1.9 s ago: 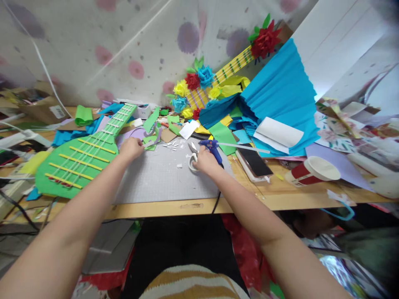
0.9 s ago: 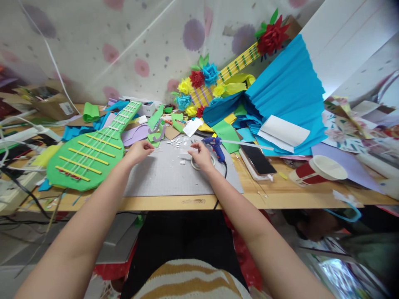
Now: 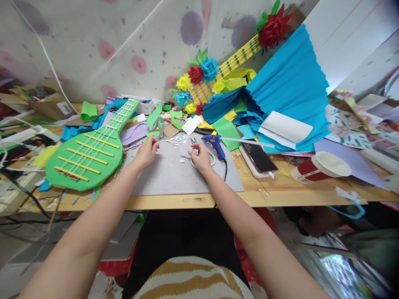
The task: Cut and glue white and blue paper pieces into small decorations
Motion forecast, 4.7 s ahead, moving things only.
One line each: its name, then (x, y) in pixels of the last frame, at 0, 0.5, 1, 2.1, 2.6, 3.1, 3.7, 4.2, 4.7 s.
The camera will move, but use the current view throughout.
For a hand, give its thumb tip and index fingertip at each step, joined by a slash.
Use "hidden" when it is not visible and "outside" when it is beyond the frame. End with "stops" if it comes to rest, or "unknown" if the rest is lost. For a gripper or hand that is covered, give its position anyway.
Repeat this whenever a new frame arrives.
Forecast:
blue hot glue gun: (214, 143) (214, 143) (214, 143) (214, 143) (214, 143) (214, 143) (212, 140) (197, 148) (195, 151)
white paper strip: (187, 155) (194, 150) (183, 149) (181, 151) stops
thin white stick: (160, 154) (178, 153) (176, 152) hidden hidden hidden hidden hidden hidden
left hand: (159, 144)/(159, 145) (178, 152)/(176, 149) (178, 152)/(178, 149) (180, 155)/(181, 152) (181, 155)/(182, 153) (166, 152)/(166, 146) (173, 155)/(174, 154) (171, 153)/(171, 153) (172, 154)/(171, 153)
right hand: (190, 151)/(191, 147) (192, 148)/(196, 145) (186, 149)/(191, 147) (181, 150)/(184, 142) (183, 151)/(185, 145) (217, 152)/(221, 154) (209, 145)/(213, 144) (192, 153)/(195, 151) (191, 156)/(194, 151)

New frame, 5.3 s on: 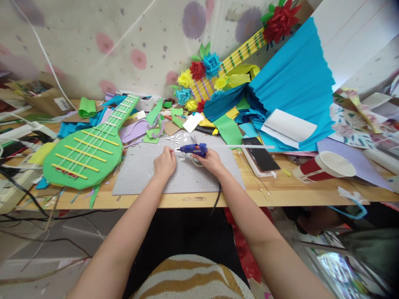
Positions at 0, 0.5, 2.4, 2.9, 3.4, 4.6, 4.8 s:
blue hot glue gun: (196, 149) (196, 149) (221, 142) stops
right hand: (191, 155)/(195, 151) (192, 154)/(195, 149) (219, 148)/(230, 147) (182, 151)/(179, 147) (177, 152)/(179, 147) stops

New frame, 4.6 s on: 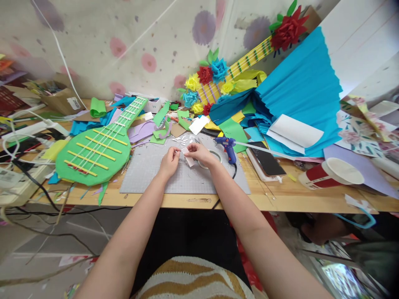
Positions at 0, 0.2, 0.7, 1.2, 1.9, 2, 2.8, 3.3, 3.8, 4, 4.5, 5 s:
left hand: (179, 153)/(180, 152) (179, 153)/(181, 152) (179, 152)/(182, 152) (179, 152)/(182, 152) (179, 153)/(183, 152) (179, 153)/(183, 152) (185, 153)/(187, 153) (188, 147)/(188, 150) (190, 152)/(189, 154) stops
right hand: (185, 155)/(187, 151) (185, 155)/(187, 151) (184, 156)/(187, 151) (183, 154)/(186, 151) (185, 144)/(187, 150) (184, 144)/(187, 150) (189, 150)/(192, 148) (189, 150)/(193, 149) (189, 146)/(195, 149) (187, 149)/(194, 152) stops

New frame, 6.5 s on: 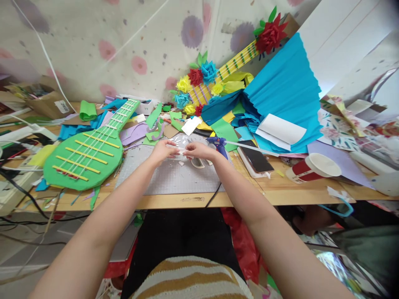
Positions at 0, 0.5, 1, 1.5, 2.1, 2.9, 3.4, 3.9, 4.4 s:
white paper strip: (181, 155) (182, 156) (182, 141) (181, 143) (180, 146) (185, 146) stops
right hand: (183, 154)/(187, 158) (184, 154)/(188, 157) (178, 151)/(180, 152) (181, 152)/(181, 155) (179, 154)/(179, 157) (185, 143)/(188, 146) (185, 143)/(188, 145) (180, 153)/(187, 147) (179, 151)/(188, 146)

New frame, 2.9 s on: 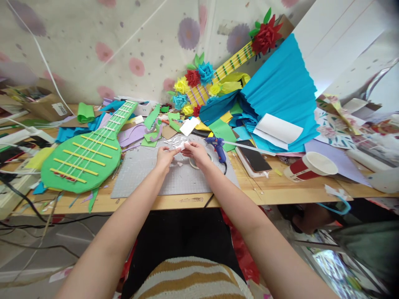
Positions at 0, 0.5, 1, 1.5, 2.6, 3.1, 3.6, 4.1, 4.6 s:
right hand: (183, 144)/(186, 147) (183, 144)/(186, 146) (179, 154)/(185, 147) (177, 152)/(186, 147) (185, 146)/(190, 143) (184, 148)/(189, 144) (178, 152)/(186, 146) (179, 150)/(187, 145) (182, 147)/(190, 143)

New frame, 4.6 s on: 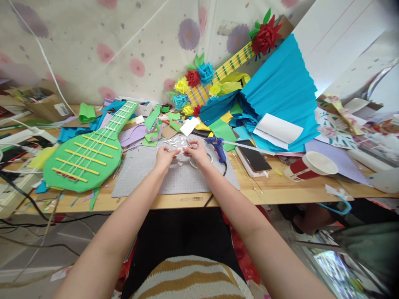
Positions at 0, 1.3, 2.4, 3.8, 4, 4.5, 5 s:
right hand: (182, 147)/(190, 143) (181, 154)/(189, 145) (184, 150)/(190, 145) (180, 154)/(188, 146) (180, 153)/(187, 145) (182, 151)/(188, 144) (200, 157)/(200, 154)

